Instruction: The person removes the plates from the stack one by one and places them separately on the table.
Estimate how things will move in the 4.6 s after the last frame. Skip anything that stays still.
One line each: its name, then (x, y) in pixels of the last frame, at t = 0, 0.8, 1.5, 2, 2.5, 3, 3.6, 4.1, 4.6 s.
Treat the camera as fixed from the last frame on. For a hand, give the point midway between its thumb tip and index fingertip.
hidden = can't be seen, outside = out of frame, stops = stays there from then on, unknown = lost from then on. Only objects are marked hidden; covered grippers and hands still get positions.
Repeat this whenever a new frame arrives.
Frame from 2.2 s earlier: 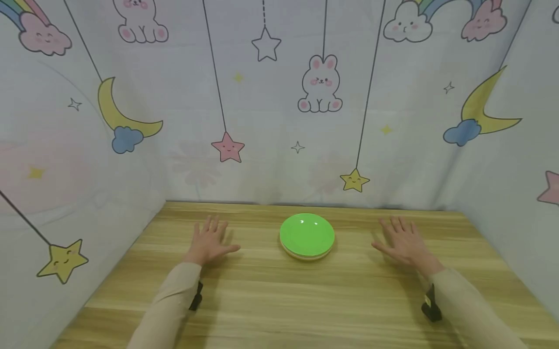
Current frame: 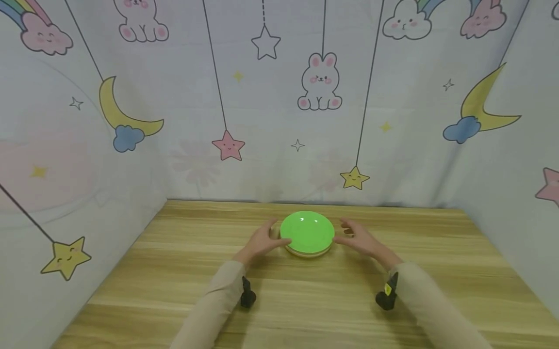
green plate: (307, 232) (307, 232) (307, 232) (309, 232) (311, 231) (313, 230) (320, 224) (334, 220) (349, 220)
right hand: (331, 226) (322, 229) (320, 229) (324, 227) (326, 223) (328, 223) (337, 220) (351, 218) (366, 222)

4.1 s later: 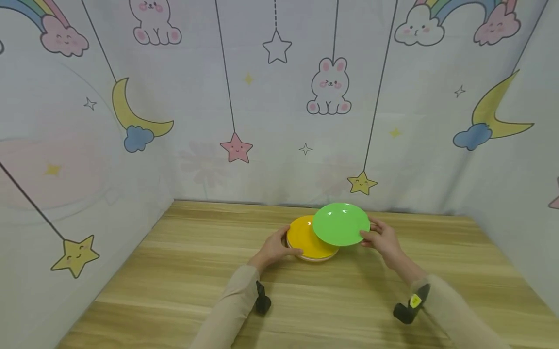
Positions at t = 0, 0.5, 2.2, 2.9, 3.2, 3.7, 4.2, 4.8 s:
green plate: (341, 224) (356, 225) (375, 247) stops
right hand: (358, 223) (374, 227) (393, 254) (394, 256) (396, 253) (386, 235) (352, 228) (334, 228)

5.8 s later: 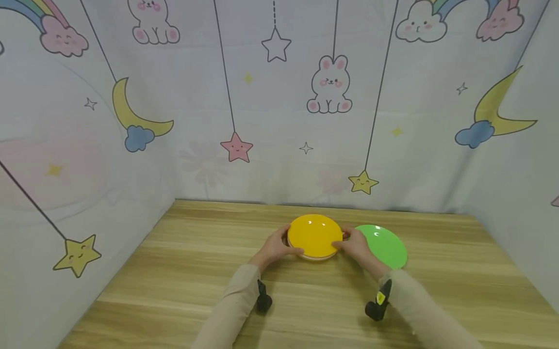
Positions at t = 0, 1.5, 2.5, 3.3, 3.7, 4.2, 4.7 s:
yellow plate: (315, 236) (318, 234) (335, 227) (372, 222) (392, 223) (412, 230) (429, 236)
right hand: (330, 235) (336, 233) (354, 226) (390, 224) (410, 228) (431, 238) (447, 246)

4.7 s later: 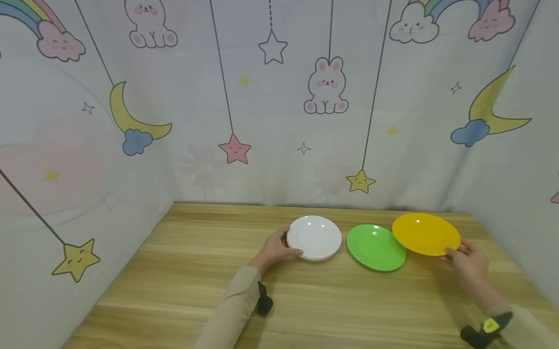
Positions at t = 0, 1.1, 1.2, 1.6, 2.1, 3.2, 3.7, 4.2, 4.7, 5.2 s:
yellow plate: (426, 235) (439, 247) stops
right hand: (444, 244) (458, 259) (458, 260) (460, 263) (460, 263) (408, 230) (382, 224) (356, 228) (338, 232) (330, 237)

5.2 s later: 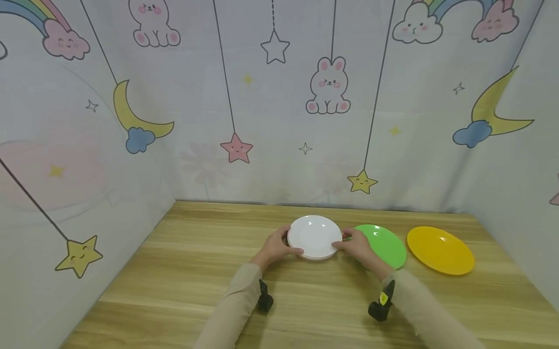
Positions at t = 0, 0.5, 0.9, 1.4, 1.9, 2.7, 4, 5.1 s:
white plate: (314, 237) (314, 236) (315, 234) (315, 234) (317, 234) (338, 234) (378, 271) (400, 310)
right hand: (331, 237) (330, 238) (331, 235) (331, 233) (335, 231) (356, 233) (401, 270) (418, 298)

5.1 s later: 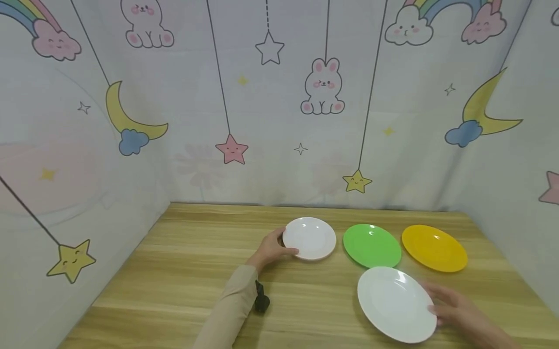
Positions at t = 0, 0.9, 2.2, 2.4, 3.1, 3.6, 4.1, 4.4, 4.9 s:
white plate: (397, 304) (397, 311) (391, 315) stops
right hand: (413, 292) (413, 297) (397, 270) (375, 257) (330, 239) (324, 239) stops

